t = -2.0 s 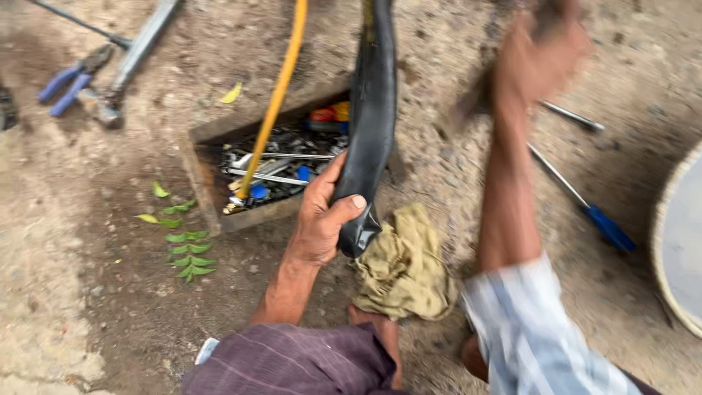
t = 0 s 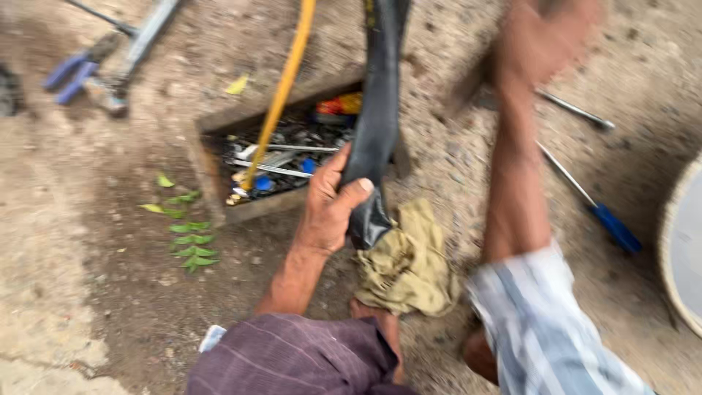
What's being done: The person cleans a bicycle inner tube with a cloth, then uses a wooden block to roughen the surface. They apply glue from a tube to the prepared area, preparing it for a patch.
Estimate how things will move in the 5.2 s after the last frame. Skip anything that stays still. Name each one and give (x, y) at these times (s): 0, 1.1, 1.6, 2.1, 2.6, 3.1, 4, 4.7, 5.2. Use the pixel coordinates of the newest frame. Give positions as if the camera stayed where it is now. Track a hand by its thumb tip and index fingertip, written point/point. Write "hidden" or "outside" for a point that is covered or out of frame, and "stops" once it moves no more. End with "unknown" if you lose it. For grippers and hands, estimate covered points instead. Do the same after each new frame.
black bicycle inner tube: (380, 110) (370, 106) (368, 111) (369, 111) (362, 104) (363, 110) (356, 173) (378, 112) (378, 116)
flat wooden block: hidden (512, 80) (501, 78) (490, 69) (481, 56) (448, 59) (391, 123) (505, 74) hidden
left hand: (366, 183)/(368, 138) (366, 168)/(366, 134) (362, 168)/(364, 139) (361, 161)/(362, 132) (357, 157)/(360, 135) (361, 165)/(360, 151) (369, 185)/(378, 165) (367, 181)/(362, 132) (366, 192)/(365, 133)

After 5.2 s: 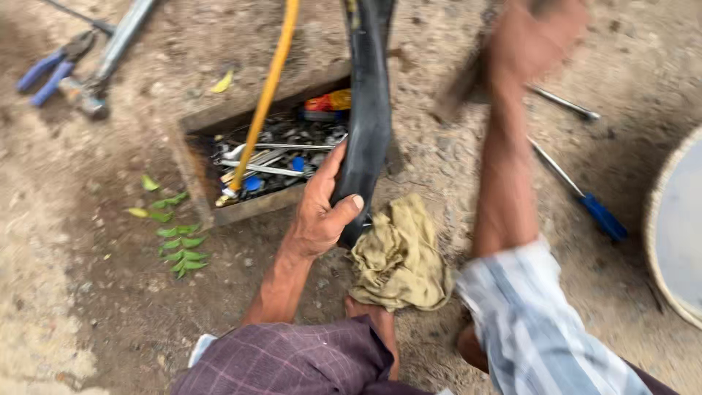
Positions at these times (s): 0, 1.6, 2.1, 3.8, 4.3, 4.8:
black bicycle inner tube: (370, 115) (364, 113) (356, 112) (359, 109) (362, 108) (355, 110)
flat wooden block: hidden hidden (486, 50) (508, 70) (509, 51) (482, 55)
left hand: (358, 194)/(357, 133) (354, 187)/(354, 129) (350, 177)/(350, 130) (351, 172)/(349, 131) (351, 175)/(355, 141) (347, 168)/(354, 153)

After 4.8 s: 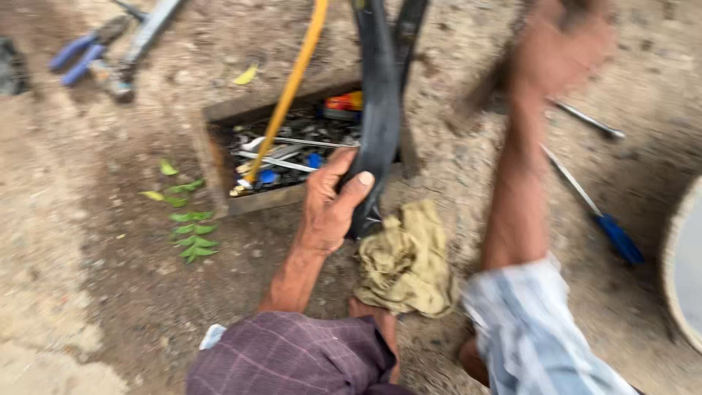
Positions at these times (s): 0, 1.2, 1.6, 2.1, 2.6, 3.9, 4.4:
black bicycle inner tube: (381, 110) (388, 104) (388, 111) (384, 110) (397, 109) (410, 114) (422, 125)
flat wooden block: (516, 60) (491, 153) (499, 48) (494, 49) (461, 68) (546, 136) (511, 174)
left hand: (368, 169)/(375, 154) (371, 175)/(370, 149) (374, 172)/(374, 151) (375, 182)/(377, 149) (387, 199)/(390, 142) (397, 202)/(404, 144) (410, 203)/(414, 146)
right hand: outside (509, 110)/(503, 105) outside outside outside (578, 100)/(601, 83) (542, 136)/(559, 107)

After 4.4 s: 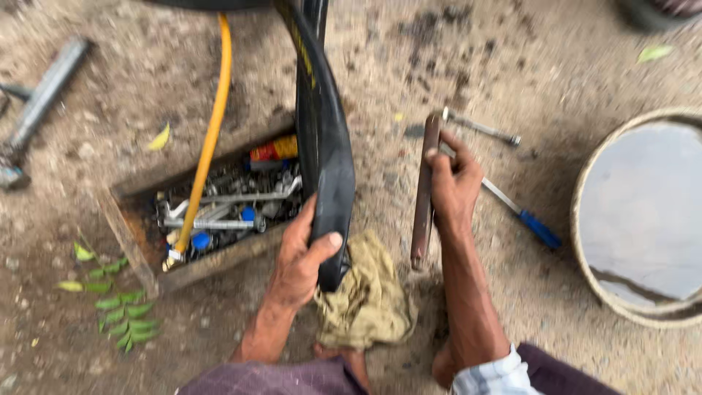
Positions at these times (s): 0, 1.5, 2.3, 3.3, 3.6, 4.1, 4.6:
black bicycle inner tube: (335, 165) (345, 139) (331, 152) (344, 132) (355, 140) stops
flat wooden block: (426, 191) (377, 139) (555, 137) (371, 207) (494, 104) (476, 85) (444, 82)
left hand: (338, 235)/(333, 184) (352, 232)/(357, 194) (331, 228)/(330, 187) (353, 212)/(357, 170) (350, 206)/(344, 159) (348, 207)/(349, 162) (346, 213)/(347, 167)
right hand: (439, 155)/(447, 130) (385, 112)/(395, 101) (594, 107)/(622, 81) (357, 180)/(367, 142) (512, 61)/(519, 51) (503, 38)/(523, 22) (480, 19)/(488, 23)

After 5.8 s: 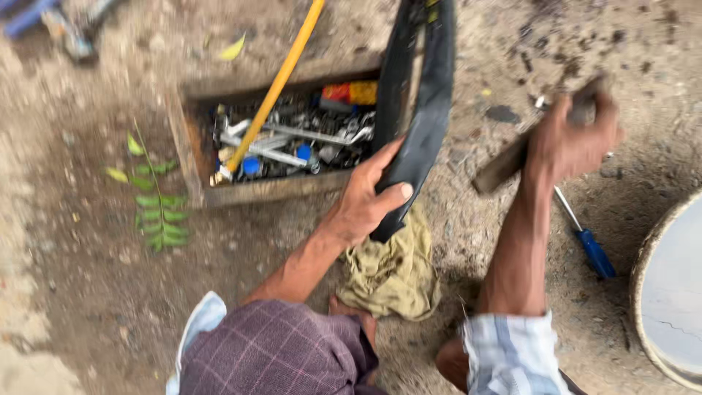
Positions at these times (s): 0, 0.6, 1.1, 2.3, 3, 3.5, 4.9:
black bicycle inner tube: (432, 110) (450, 78) (440, 93) (442, 85) (437, 85) (428, 107) (444, 90)
flat wooden block: (540, 136) (497, 153) stops
red and yellow glue tube: (350, 93) (350, 93) (350, 93) hidden hidden hidden outside
left hand: (414, 185)/(417, 131) (427, 183)/(429, 154) (425, 180)/(427, 151) (431, 169)/(427, 134) (426, 173)/(427, 144) (414, 182)/(423, 127) (444, 190)/(430, 116)
right hand: (557, 100)/(580, 86) (356, 85)/(337, 77) (346, 79)/(334, 67) (324, 69)/(306, 64) (300, 84)/(300, 86) unknown

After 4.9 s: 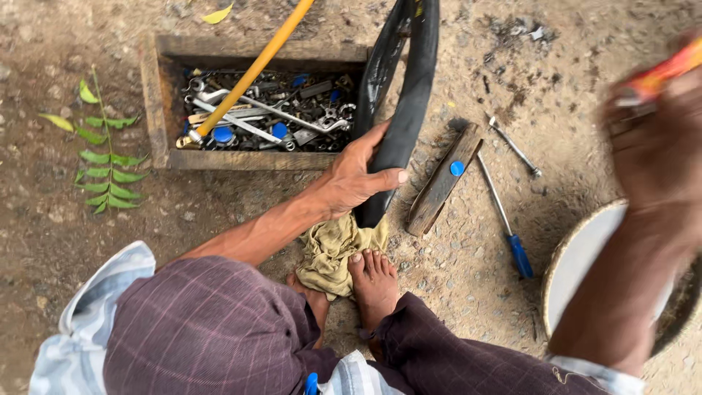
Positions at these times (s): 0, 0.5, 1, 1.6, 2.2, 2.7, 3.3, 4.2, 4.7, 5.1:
black bicycle inner tube: (416, 93) (413, 98) (407, 97) (402, 100) (386, 101) (389, 98) (408, 90) (401, 99) (404, 99) (406, 105)
red and yellow glue tube: (669, 68) (483, 104) (466, 105) (470, 104) (444, 127) (448, 129) (468, 92) (465, 93) (457, 94) (465, 94)
left hand: (407, 179)/(399, 117) (406, 178)/(398, 114) (406, 180)/(396, 114) (402, 173)/(389, 108) (399, 160)/(375, 99) (392, 162)/(377, 101) (410, 179)/(394, 111) stops
right hand: (536, 110)/(544, 81) (488, 107)/(482, 103) (475, 100)/(472, 99) (476, 100)/(477, 102) (454, 122)/(448, 123) (458, 126)/(454, 122) (484, 96)/(476, 90) (484, 89)/(477, 98) (479, 88)/(468, 92) (485, 89)/(479, 90)

